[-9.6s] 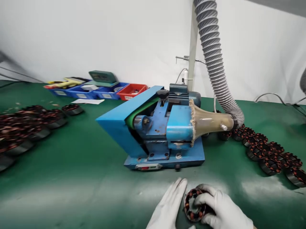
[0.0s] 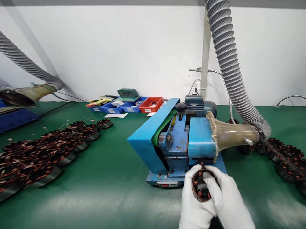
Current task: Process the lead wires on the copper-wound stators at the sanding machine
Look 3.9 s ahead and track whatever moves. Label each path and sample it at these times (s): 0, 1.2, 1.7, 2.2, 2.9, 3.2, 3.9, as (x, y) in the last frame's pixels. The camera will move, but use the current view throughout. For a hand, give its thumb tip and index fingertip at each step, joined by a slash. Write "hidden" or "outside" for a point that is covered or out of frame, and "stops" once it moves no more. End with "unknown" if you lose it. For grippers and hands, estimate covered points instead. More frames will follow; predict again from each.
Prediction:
copper-wound stator: (204, 184) outside outside outside (203, 178) (204, 186) (202, 205)
right hand: (211, 178)/(202, 172) outside/(202, 203) outside (213, 214)/(209, 197) (205, 165)/(197, 166) (205, 169)/(197, 168) (206, 192)/(198, 183)

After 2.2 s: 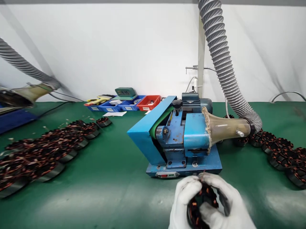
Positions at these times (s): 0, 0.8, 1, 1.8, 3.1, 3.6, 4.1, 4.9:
copper-wound stator: (203, 207) (197, 167) (198, 174) (196, 190) (206, 219) (205, 208) (205, 213) (199, 173)
left hand: (202, 199)/(197, 183) (204, 169)/(193, 155) (204, 174)/(192, 159) unknown
right hand: (204, 195)/(201, 181) (198, 156)/(192, 157) (198, 159)/(192, 159) (199, 179)/(192, 172) (228, 177)/(222, 173) outside/(214, 196) (238, 173)/(232, 169) (198, 163)/(194, 159)

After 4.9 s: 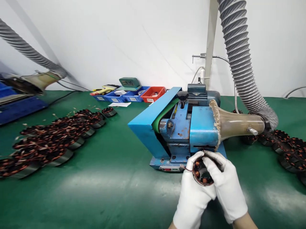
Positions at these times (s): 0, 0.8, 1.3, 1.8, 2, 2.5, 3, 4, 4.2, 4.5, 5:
copper-wound stator: (205, 170) (206, 167) (210, 209) (212, 222) (219, 224) (207, 180) (206, 167) (205, 214) (206, 224) (205, 220) (206, 214)
left hand: (209, 169)/(200, 158) (218, 175)/(205, 154) (199, 187)/(203, 182) (207, 193)/(213, 187) (209, 189)/(214, 192) (200, 164)/(203, 165) (212, 166)/(206, 157) (193, 187)/(194, 185) (199, 192)/(198, 192) (203, 193)/(207, 187) (222, 226)/(207, 184)
right hand: (204, 160)/(200, 155) (207, 155)/(202, 152) (213, 203)/(209, 188) (243, 210)/(237, 180) (223, 204)/(225, 199) (205, 177)/(203, 162) (208, 164)/(202, 158) unknown

